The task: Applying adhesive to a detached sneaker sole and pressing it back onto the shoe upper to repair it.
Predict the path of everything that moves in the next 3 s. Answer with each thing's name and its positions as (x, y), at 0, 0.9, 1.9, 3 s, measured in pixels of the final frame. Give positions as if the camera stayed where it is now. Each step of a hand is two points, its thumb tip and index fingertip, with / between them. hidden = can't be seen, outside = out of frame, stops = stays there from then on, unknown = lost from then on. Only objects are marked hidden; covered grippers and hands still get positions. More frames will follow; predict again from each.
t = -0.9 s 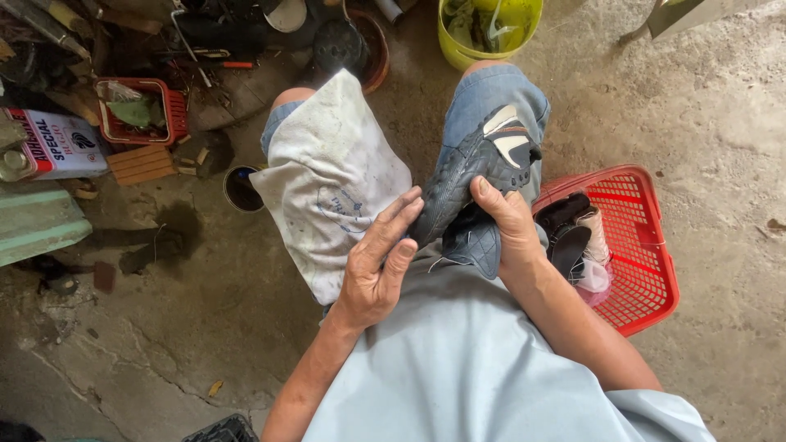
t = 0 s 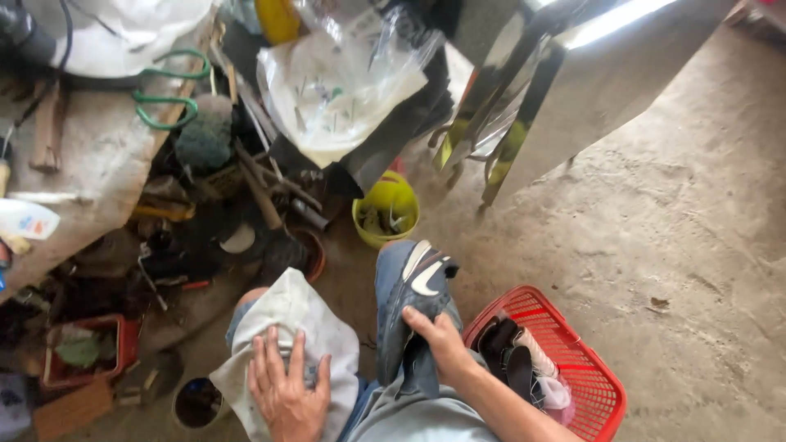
dark sneaker with white swoosh: (413, 307) (388, 382) (392, 379) (383, 338)
left hand: (326, 354)/(301, 332) (310, 378)/(288, 355) (316, 371)/(292, 352) (330, 365)/(316, 342)
right hand: (407, 309)/(398, 309) (372, 388)/(370, 392) (377, 380)/(380, 388) (373, 359)/(369, 361)

